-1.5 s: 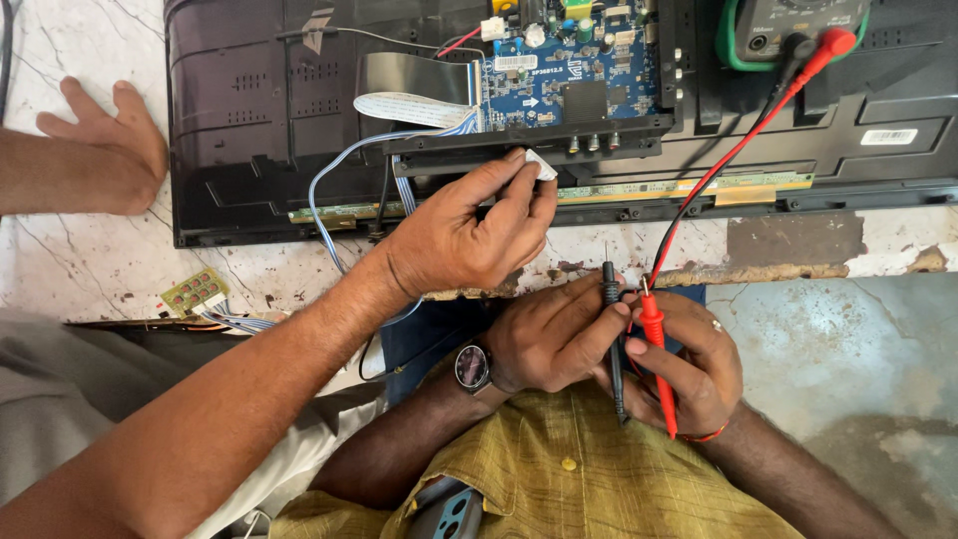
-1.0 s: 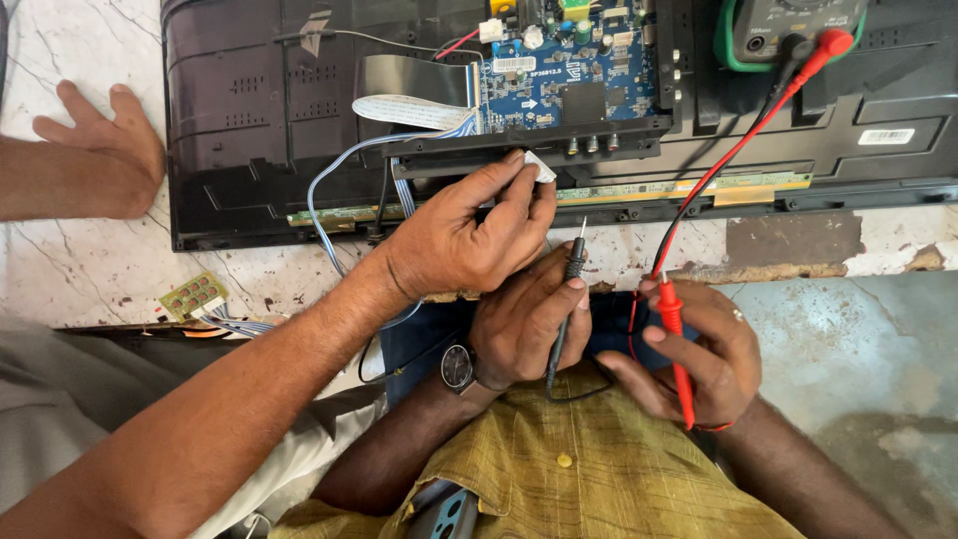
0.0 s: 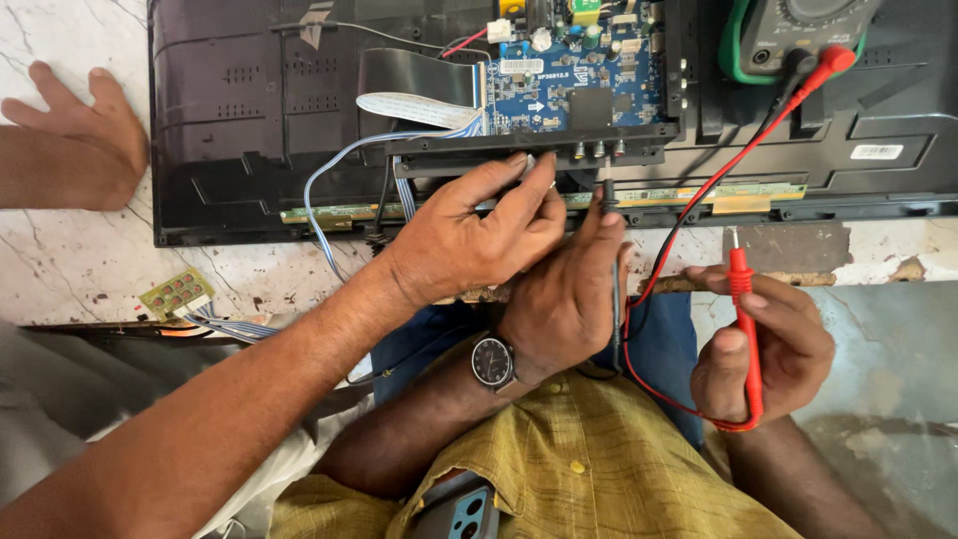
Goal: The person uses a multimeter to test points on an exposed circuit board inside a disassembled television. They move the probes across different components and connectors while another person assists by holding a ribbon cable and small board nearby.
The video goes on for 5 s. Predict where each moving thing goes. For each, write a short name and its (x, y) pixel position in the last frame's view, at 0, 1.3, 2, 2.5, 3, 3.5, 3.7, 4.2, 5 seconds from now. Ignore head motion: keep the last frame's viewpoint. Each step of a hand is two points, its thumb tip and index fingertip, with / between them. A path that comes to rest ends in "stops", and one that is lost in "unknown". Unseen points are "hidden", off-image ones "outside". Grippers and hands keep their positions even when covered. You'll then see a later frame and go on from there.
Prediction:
black multimeter probe: (612, 247) (586, 242) (587, 245) (584, 242) (566, 248) (497, 318) (410, 361) (217, 363) (507, 268)
red multimeter probe: (745, 322) (720, 329) (708, 331) (703, 333) (701, 335) (687, 317) (625, 338) (657, 305) (661, 376)
left hand: (629, 251)/(607, 208) (623, 264)/(579, 213) (621, 267)/(582, 213) (617, 266)/(577, 213) (588, 259)/(559, 215) (519, 336)/(501, 295) (417, 346)/(402, 313) (210, 345)/(207, 327) (515, 262)/(500, 238)
right hand: (728, 338)/(758, 301) (709, 334)/(732, 303) (698, 333)/(725, 304) (692, 335)/(719, 307) (686, 340)/(711, 310) (690, 338)/(682, 298) (646, 351)/(612, 319) (675, 332)/(644, 292) (647, 361)/(646, 330)

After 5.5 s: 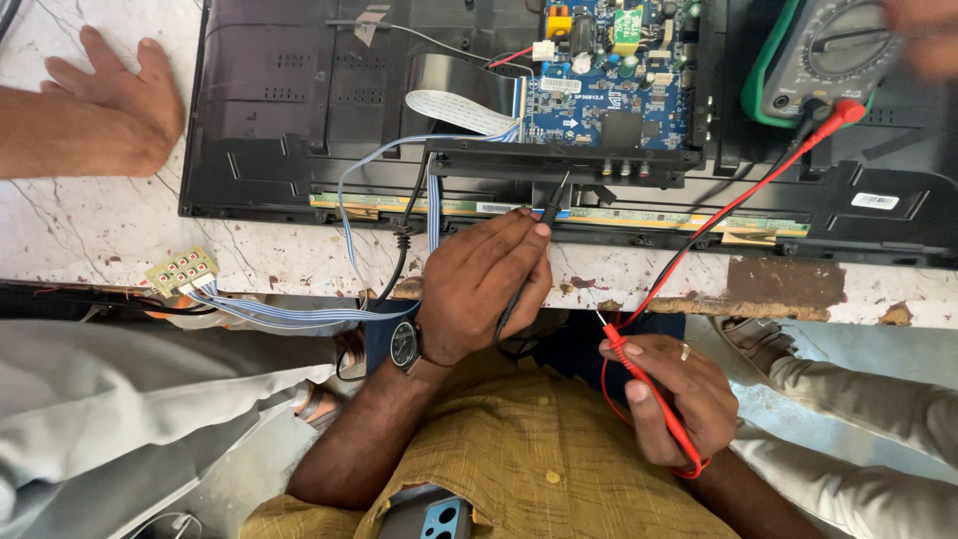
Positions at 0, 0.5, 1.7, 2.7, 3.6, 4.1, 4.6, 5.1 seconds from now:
black multimeter probe: (534, 255) (537, 245) (553, 221) (559, 214) (714, 451) outside outside hidden
red multimeter probe: (650, 389) (647, 385) (657, 312) (712, 271) (759, 451) outside outside outside
left hand: (542, 251)/(543, 231) (544, 249)/(546, 225) (547, 255)/(555, 220) (549, 250)/(557, 214) (586, 378)/(580, 362) (636, 287)/(640, 272) (678, 311)/(689, 303) (532, 311)/(529, 301)
right hand: (636, 372)/(634, 346) (635, 370)/(632, 343) (628, 288)/(642, 261) (655, 245)/(686, 203) (717, 412)/(729, 405) outside outside outside

